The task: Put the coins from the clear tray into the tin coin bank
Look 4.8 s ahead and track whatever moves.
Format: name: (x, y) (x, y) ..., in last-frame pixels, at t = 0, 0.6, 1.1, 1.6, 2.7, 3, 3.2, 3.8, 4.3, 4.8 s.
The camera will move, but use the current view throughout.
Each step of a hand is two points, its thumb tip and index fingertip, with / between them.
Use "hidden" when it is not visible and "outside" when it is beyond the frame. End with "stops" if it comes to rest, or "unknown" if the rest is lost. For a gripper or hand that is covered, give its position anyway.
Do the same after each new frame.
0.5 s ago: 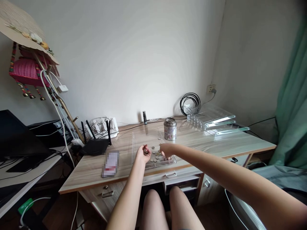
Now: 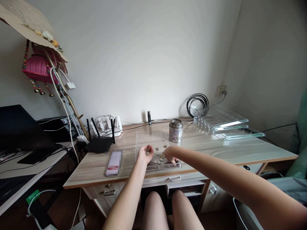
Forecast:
handful of coins: (148, 152) (150, 142) (154, 147) (151, 145) (149, 140) stops
small metal coin: hidden hidden hidden hidden hidden hidden hidden (149, 141) (171, 117) (174, 117)
left hand: (147, 146)/(147, 145) (151, 138)/(153, 137) (156, 142)/(157, 144) (154, 140)/(155, 141) (151, 136)/(153, 138) (152, 134)/(155, 140) (150, 133)/(153, 139) (151, 134)/(153, 140) (152, 138)/(154, 139) (153, 134)/(153, 139)
right hand: (175, 165)/(173, 162) (169, 156)/(167, 157) unknown

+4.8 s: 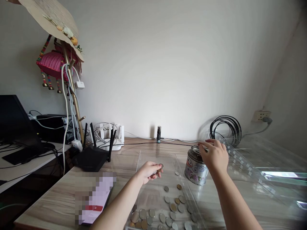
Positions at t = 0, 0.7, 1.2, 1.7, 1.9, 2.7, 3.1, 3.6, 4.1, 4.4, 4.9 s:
handful of coins: (155, 172) (156, 177) (155, 173) (153, 171) (149, 168) (155, 170) (151, 169) (153, 170) (150, 168) (151, 170) (154, 170)
small metal coin: hidden hidden hidden hidden hidden (159, 163) (199, 149) hidden hidden hidden hidden
left hand: (163, 164)/(162, 172) (164, 172)/(165, 177) (161, 167)/(165, 172) (156, 165)/(161, 166) (152, 166)/(155, 161) (159, 161)/(161, 166) (155, 165)/(156, 162) (159, 162)/(160, 164) (154, 167)/(157, 162) (154, 163)/(156, 162) (158, 161)/(160, 166)
right hand: (196, 147)/(196, 145) (202, 149)/(202, 147) (186, 151)/(184, 148) (170, 159)/(169, 160) (201, 148)/(202, 148) (161, 164)/(158, 162) (200, 148)/(200, 149) (165, 161)/(162, 159) (198, 149)/(196, 147) (199, 150)/(198, 148) (161, 165)/(156, 165)

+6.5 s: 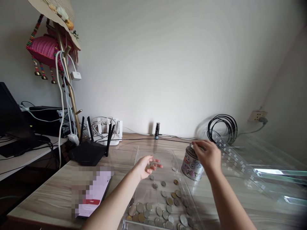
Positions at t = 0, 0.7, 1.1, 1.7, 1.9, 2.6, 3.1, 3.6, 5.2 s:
small metal coin: hidden hidden hidden hidden hidden (149, 164) (183, 141) (197, 145) hidden
left hand: (154, 156)/(159, 162) (145, 153)/(153, 155) (146, 153)/(153, 156) (147, 153)/(155, 157) (147, 153)/(156, 157) (145, 149)/(156, 153) (151, 153)/(158, 156) (153, 157)/(156, 158) (159, 220)/(160, 216)
right hand: (192, 144)/(192, 145) (194, 144)/(196, 146) (194, 145)/(194, 146) (170, 153)/(168, 153) (195, 144)/(196, 145) (159, 164)/(154, 159) (184, 145)/(182, 144) (200, 145)/(200, 144) outside/(163, 217)

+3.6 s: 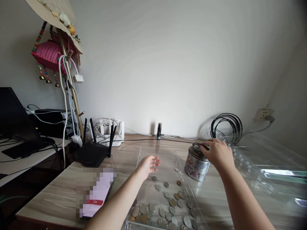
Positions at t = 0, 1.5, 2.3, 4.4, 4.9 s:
handful of coins: hidden hidden (165, 212) (149, 194) (151, 180)
left hand: (155, 157)/(159, 158) (162, 221)/(162, 216) outside/(173, 225) (151, 182)/(151, 184) (151, 176)/(152, 173)
right hand: (203, 144)/(202, 143) outside/(166, 218) outside/(174, 220) (169, 206)/(169, 197) (182, 168)/(180, 167)

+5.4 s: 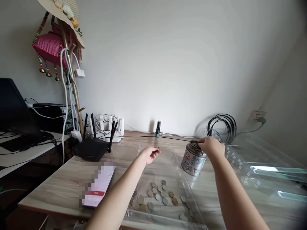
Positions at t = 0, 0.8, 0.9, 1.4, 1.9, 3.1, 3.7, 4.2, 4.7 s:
handful of coins: (156, 151) (160, 158) (158, 158) (158, 156) (156, 157) (153, 155) (158, 157) stops
small metal coin: hidden hidden hidden (162, 151) (196, 142) hidden hidden hidden hidden
small metal coin: hidden hidden hidden hidden hidden hidden hidden (158, 157) (197, 144)
left hand: (158, 148)/(159, 147) (165, 155)/(165, 157) (164, 155)/(164, 155) (163, 151)/(162, 152) (159, 155)/(161, 153) (156, 153)/(158, 151) (160, 149)/(162, 156) (160, 151)/(162, 156) (161, 157)/(163, 156)
right hand: (201, 144)/(199, 143) (169, 149)/(166, 147) (162, 153)/(158, 152) (164, 151)/(161, 151) (198, 142)/(196, 140) (198, 142)/(200, 144) (162, 153)/(162, 157) (160, 157)/(159, 159) (198, 143)/(199, 144)

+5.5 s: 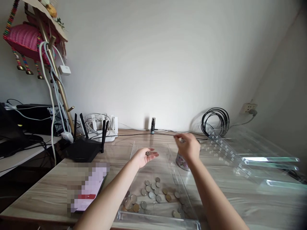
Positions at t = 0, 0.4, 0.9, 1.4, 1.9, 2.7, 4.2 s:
small metal coin: hidden hidden (152, 153) (186, 138) hidden hidden hidden
left hand: (151, 150)/(154, 150) (151, 152)/(153, 149) (154, 150)/(156, 148) (153, 150)/(156, 150) (147, 142)/(155, 147) (148, 146)/(153, 148) (150, 143)/(158, 147)
right hand: (176, 139)/(175, 139) (189, 138)/(189, 138) (153, 154)/(153, 156) (188, 138)/(187, 137) (163, 146)/(161, 144) (189, 138)/(189, 139) (191, 139)/(192, 140)

